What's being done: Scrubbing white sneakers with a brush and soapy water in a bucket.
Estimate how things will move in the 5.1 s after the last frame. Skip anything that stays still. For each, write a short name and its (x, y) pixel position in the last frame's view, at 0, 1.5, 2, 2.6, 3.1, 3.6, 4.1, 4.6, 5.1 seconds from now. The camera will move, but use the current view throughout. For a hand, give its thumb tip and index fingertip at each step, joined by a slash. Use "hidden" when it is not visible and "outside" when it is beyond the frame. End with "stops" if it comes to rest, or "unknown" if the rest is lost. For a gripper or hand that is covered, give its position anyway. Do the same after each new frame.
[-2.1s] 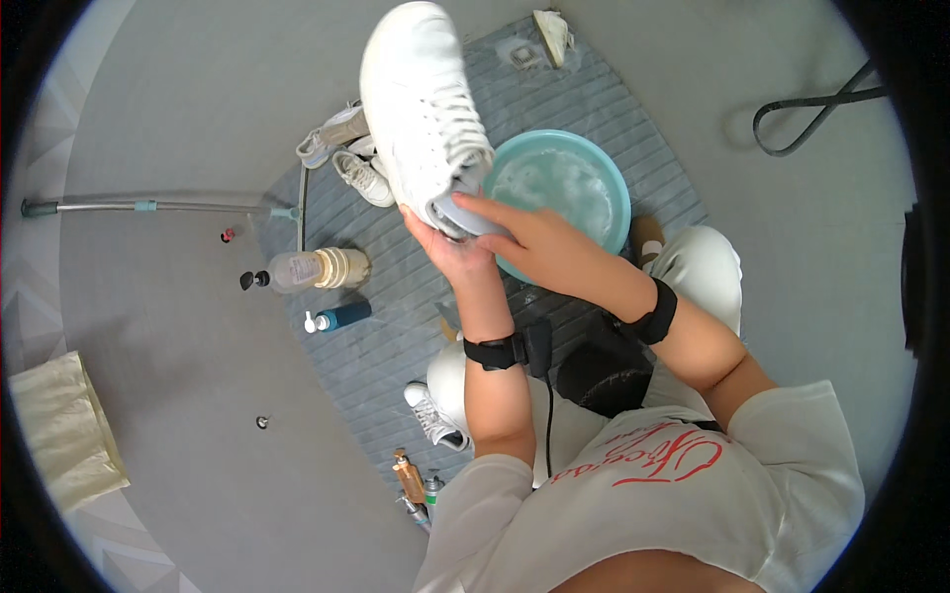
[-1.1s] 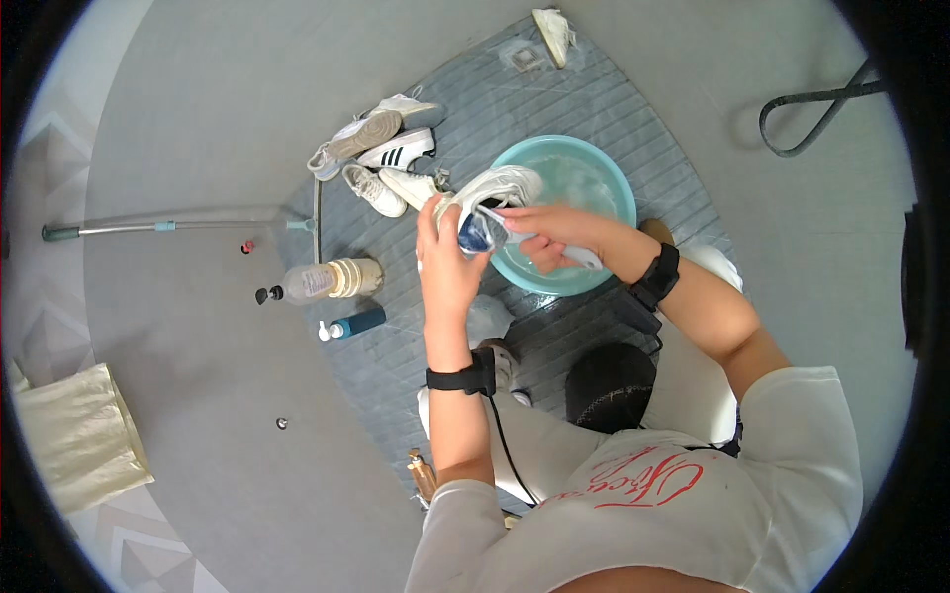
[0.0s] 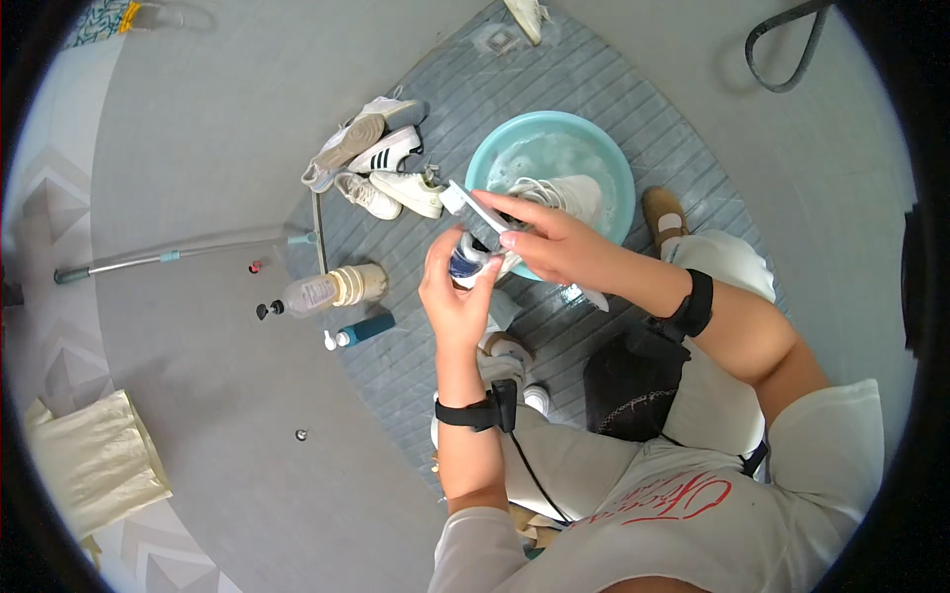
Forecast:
white sneaker with navy heel tab: (534, 215) (522, 229) (534, 255) (535, 229) (474, 230) (432, 240) (428, 249) (428, 255) (441, 252)
grey scrubbing brush: (497, 225) (524, 215) (522, 209) (541, 150) (589, 168) (529, 172) (515, 215) (560, 253) (575, 215)
left hand: (493, 258)/(457, 235) (508, 235)/(490, 221) (524, 244)/(507, 226) (510, 241)/(492, 220) (457, 249)/(437, 234) (418, 260)/(398, 250) (411, 265)/(392, 259) (409, 266)/(388, 261) (421, 254)/(396, 243)
right hand: (508, 243)/(478, 203) (525, 226)/(506, 184) (530, 217)/(508, 182) (543, 159)/(523, 119) (590, 175)/(586, 153) (539, 179)/(529, 155) (527, 213)/(506, 199) (574, 248)/(548, 247) (577, 221)/(558, 211)

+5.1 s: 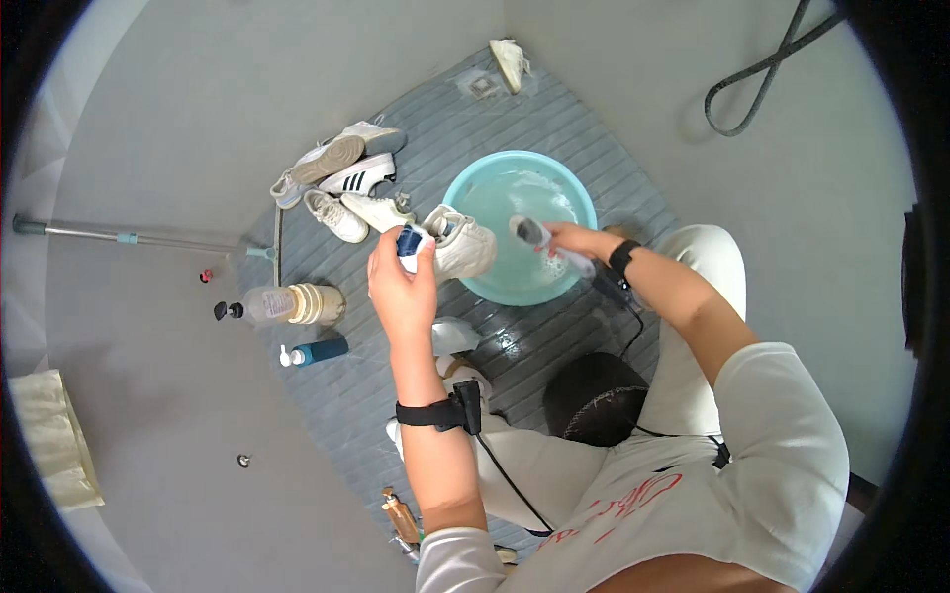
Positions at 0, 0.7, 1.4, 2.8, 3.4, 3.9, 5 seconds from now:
white sneaker with navy heel tab: (448, 245) (457, 231) (465, 224) (505, 224) (507, 219) (502, 177) (510, 148)
grey scrubbing brush: (546, 242) (558, 249) (461, 185) (499, 180) (498, 178) (526, 118) (578, 195)
left hand: (429, 244)/(403, 232) (439, 229)/(412, 219) (443, 224)/(423, 213) (491, 209)/(475, 198) (493, 206)/(480, 196) (474, 188)/(457, 180) (431, 211)/(413, 197)
right hand: (549, 247)/(530, 238) (565, 248)/(559, 235) (500, 198)/(471, 176) (500, 186)/(482, 157) (502, 181)/(486, 157) (527, 130)/(518, 92) (545, 168)/(524, 139)

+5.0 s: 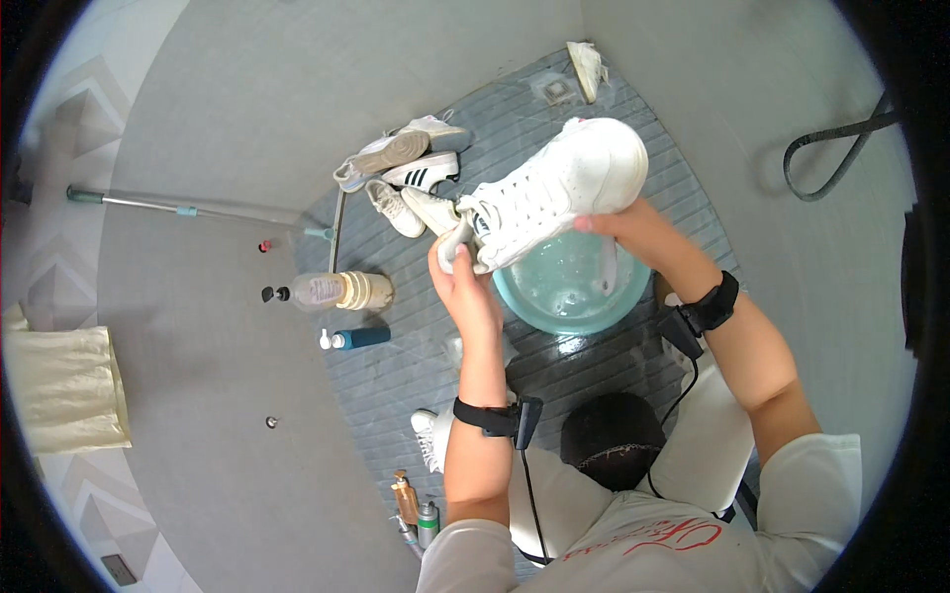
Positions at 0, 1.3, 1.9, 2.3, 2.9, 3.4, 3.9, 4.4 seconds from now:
white sneaker with navy heel tab: (546, 193) (536, 211) (539, 209) (527, 222) (524, 251) (486, 239) (468, 234) (482, 235)
grey scrubbing brush: (607, 258) (572, 275) (580, 270) (587, 278) (588, 267) (531, 218) (511, 260) (538, 226)
left hand: (460, 247)/(447, 227) (475, 294)/(443, 254) (478, 282)/(448, 249) (478, 290)/(467, 259) (518, 297)/(493, 256) (478, 276)/(463, 246) (470, 272)/(476, 250) (474, 270)/(491, 246)
right hand: (574, 227)/(561, 185) (582, 194)/(543, 197) (581, 187)/(545, 182) (549, 209)/(538, 207) (543, 210)/(530, 224) (538, 244)/(534, 177) (520, 283)/(497, 230) (515, 256)/(529, 195)

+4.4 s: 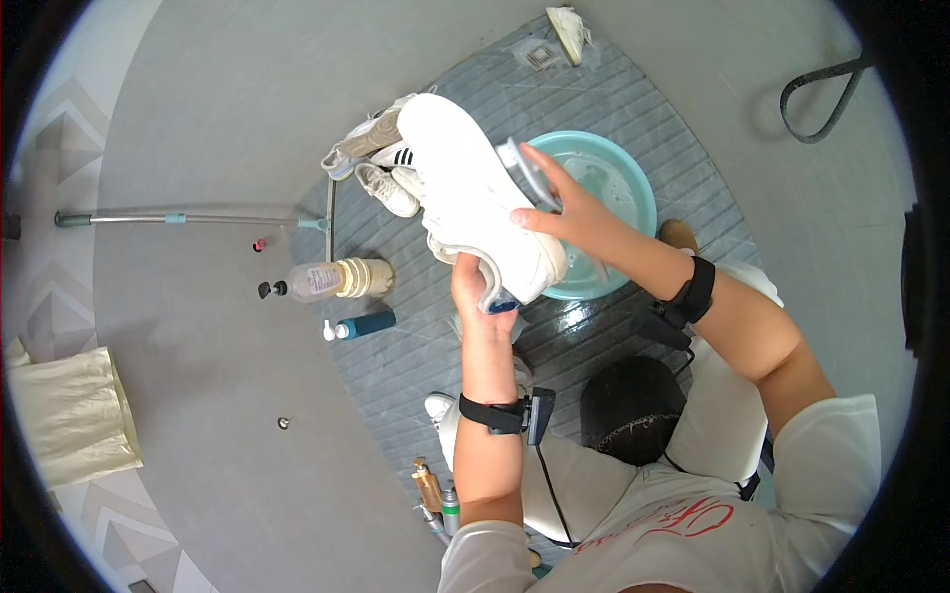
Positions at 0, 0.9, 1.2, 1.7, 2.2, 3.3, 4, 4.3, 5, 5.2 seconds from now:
white sneaker with navy heel tab: (478, 197) (486, 173) (482, 202) (473, 204) (359, 268) (312, 305) (317, 309) (320, 299) (340, 287) (341, 288)
grey scrubbing brush: (536, 181) (553, 220) (511, 145) (499, 229) (525, 207) (504, 327) (501, 328) (516, 315) (575, 240) (575, 247)
left hand: (473, 236)/(488, 210) (505, 234)/(493, 214) (504, 239)/(491, 214) (459, 229)/(478, 212) (353, 275)/(355, 262) (303, 308)/(309, 293) (300, 312)/(305, 298) (303, 306)/(309, 289) (319, 295)/(333, 277) (319, 297)/(334, 283)
right hand: (515, 214)/(523, 150) (513, 223)/(515, 161) (524, 176)/(508, 120) (528, 254)/(484, 223) (548, 233)/(521, 197) (491, 325)/(491, 323) (503, 328)/(503, 334) (517, 316)/(509, 323) (566, 237)/(560, 231) (570, 247)/(566, 244)

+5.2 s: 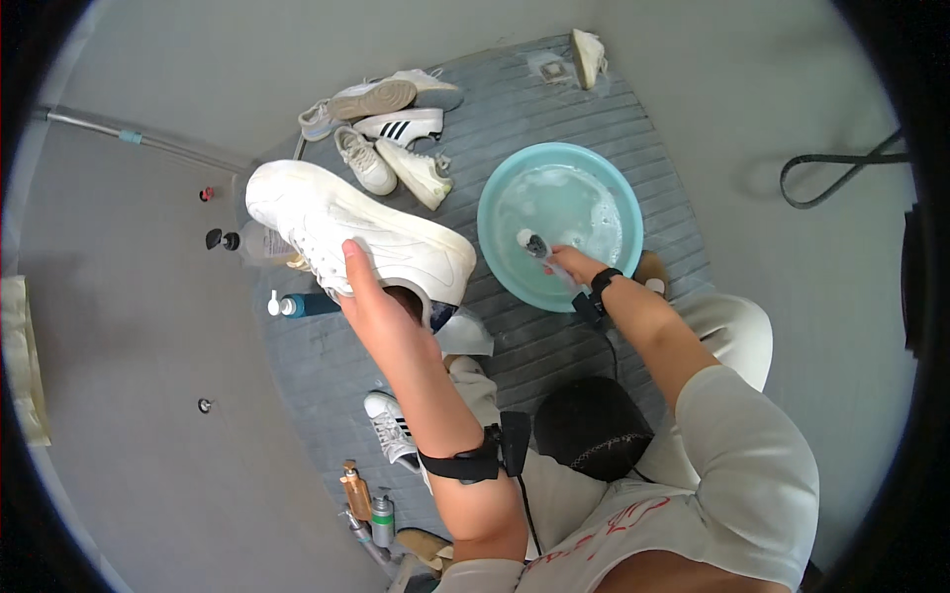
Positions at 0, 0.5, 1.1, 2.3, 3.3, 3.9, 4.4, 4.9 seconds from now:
white sneaker with navy heel tab: (364, 240) (387, 216) (396, 207) (513, 156) (466, 168) (450, 173) (444, 177) (435, 183)
grey scrubbing brush: (548, 259) (551, 262) (541, 244) (562, 173) (530, 194) (536, 225) (524, 204) (501, 202)
left hand: (343, 244)/(345, 234) (376, 225)/(375, 222) (379, 211)/(385, 202) (480, 155)/(513, 141) (455, 178)/(465, 165) (434, 177)/(451, 168) (428, 184)/(438, 172) (431, 192)/(441, 181)
right hand: (544, 258)/(538, 256) (545, 261)/(541, 261) (539, 250)/(533, 247) (591, 195)/(564, 148) (554, 227)/(533, 184) (554, 258)/(528, 218) (534, 234)/(521, 185) (519, 239)/(502, 192)

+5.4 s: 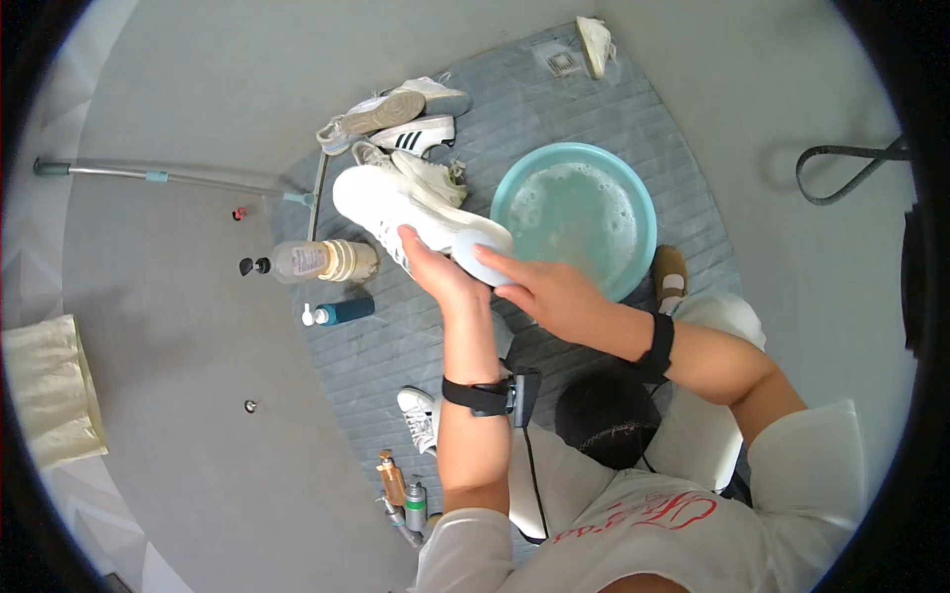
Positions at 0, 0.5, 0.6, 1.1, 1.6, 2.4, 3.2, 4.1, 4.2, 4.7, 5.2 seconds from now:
white sneaker with navy heel tab: (416, 222) (435, 220) (429, 210) (435, 186) (392, 199) (391, 213) (427, 206) (442, 209) (433, 200) (433, 199) (428, 205)
grey scrubbing brush: (488, 261) (489, 251) (476, 221) (496, 207) (483, 233) (450, 253) (469, 214) (483, 253) (472, 220) (478, 225) (492, 248)
left hand: (400, 228)/(421, 205) (421, 218)/(442, 196) (425, 213)/(445, 192) (386, 225)/(437, 186) (386, 230)/(407, 194) (380, 234)/(401, 209) (413, 218)/(432, 197) (425, 215)/(446, 199) (424, 216)/(442, 197) (423, 217)/(440, 198) (407, 223)/(424, 201)
right hand: (501, 291)/(477, 245) (503, 280)/(479, 240) (495, 253)/(474, 211) (511, 237)/(487, 184) (496, 261)/(474, 209) (471, 288)/(441, 245) (486, 252)/(467, 207) (499, 284)/(478, 242) (490, 260)/(470, 216) (492, 260)/(476, 211) (503, 290)/(488, 241)

